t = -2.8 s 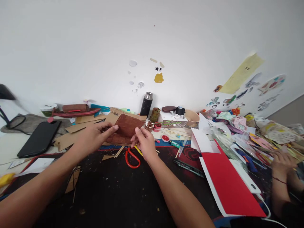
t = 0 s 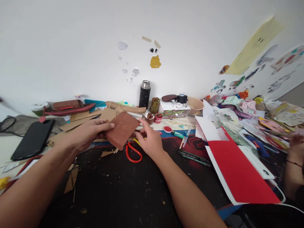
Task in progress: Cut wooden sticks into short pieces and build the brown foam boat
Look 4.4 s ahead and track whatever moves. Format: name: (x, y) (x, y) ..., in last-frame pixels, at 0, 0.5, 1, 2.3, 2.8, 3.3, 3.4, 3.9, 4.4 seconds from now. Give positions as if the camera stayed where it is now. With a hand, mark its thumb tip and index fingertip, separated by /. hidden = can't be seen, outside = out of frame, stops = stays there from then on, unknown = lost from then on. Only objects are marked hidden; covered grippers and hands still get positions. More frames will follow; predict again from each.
right hand: (136, 132)/(136, 119) (139, 132)/(132, 126) (135, 134)/(129, 130) (134, 133)/(138, 141) (134, 132)/(138, 141) (133, 130)/(131, 133) (135, 127)/(132, 129) (132, 130)/(132, 125) (135, 128)/(134, 127)

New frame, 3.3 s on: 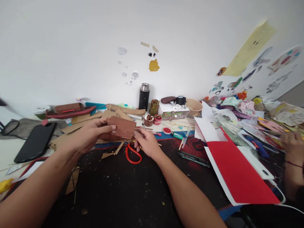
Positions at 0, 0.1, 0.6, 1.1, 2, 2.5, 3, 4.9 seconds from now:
brown foam boat with canopy sheet: (121, 129) (120, 128) (127, 132) (126, 130) (125, 130) (124, 133) (121, 130) (123, 129)
left hand: (120, 127)/(120, 124) (119, 126)/(119, 123) (126, 133)/(125, 127) (102, 108)/(118, 117) (113, 116)/(121, 118) (120, 123)/(121, 124) (117, 121)/(118, 123) unknown
right hand: (132, 132)/(131, 134) (135, 128)/(132, 130) (132, 131)/(132, 127) (134, 129)/(134, 129) (134, 130)/(133, 129) (131, 133)/(130, 128) (136, 127)/(136, 123) (128, 135)/(130, 122)

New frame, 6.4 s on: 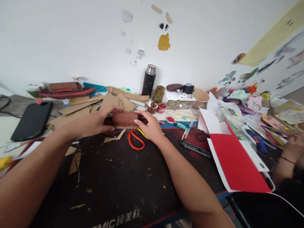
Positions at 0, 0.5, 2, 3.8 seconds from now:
left hand: (115, 127)/(121, 110) (115, 118)/(118, 104) (117, 116)/(117, 115) (114, 116)/(111, 111)
right hand: (135, 120)/(133, 112) (135, 120)/(132, 112) (129, 129)/(127, 112) (130, 128)/(128, 114)

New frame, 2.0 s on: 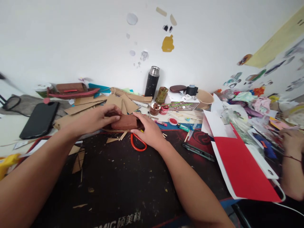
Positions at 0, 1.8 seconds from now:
left hand: (120, 117)/(120, 116) (117, 116)/(114, 111)

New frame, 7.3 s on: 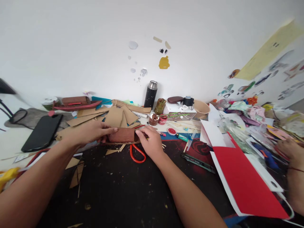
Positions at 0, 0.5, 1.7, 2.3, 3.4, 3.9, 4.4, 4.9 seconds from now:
brown foam boat with canopy sheet: (122, 136) (124, 126) (128, 126) (130, 120) (132, 122) stops
right hand: (137, 131)/(136, 134) (136, 131)/(134, 132) (139, 127)/(139, 131) (140, 126)/(139, 129) (142, 124)/(140, 129) stops

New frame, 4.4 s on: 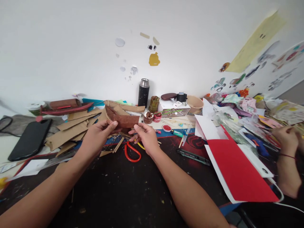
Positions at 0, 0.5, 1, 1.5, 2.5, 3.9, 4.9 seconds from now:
left hand: (121, 122)/(118, 128) (121, 122)/(118, 125) (118, 120)/(114, 125) (121, 122)/(118, 129) (115, 118)/(117, 123) (119, 121)/(118, 126) (121, 122)/(118, 128)

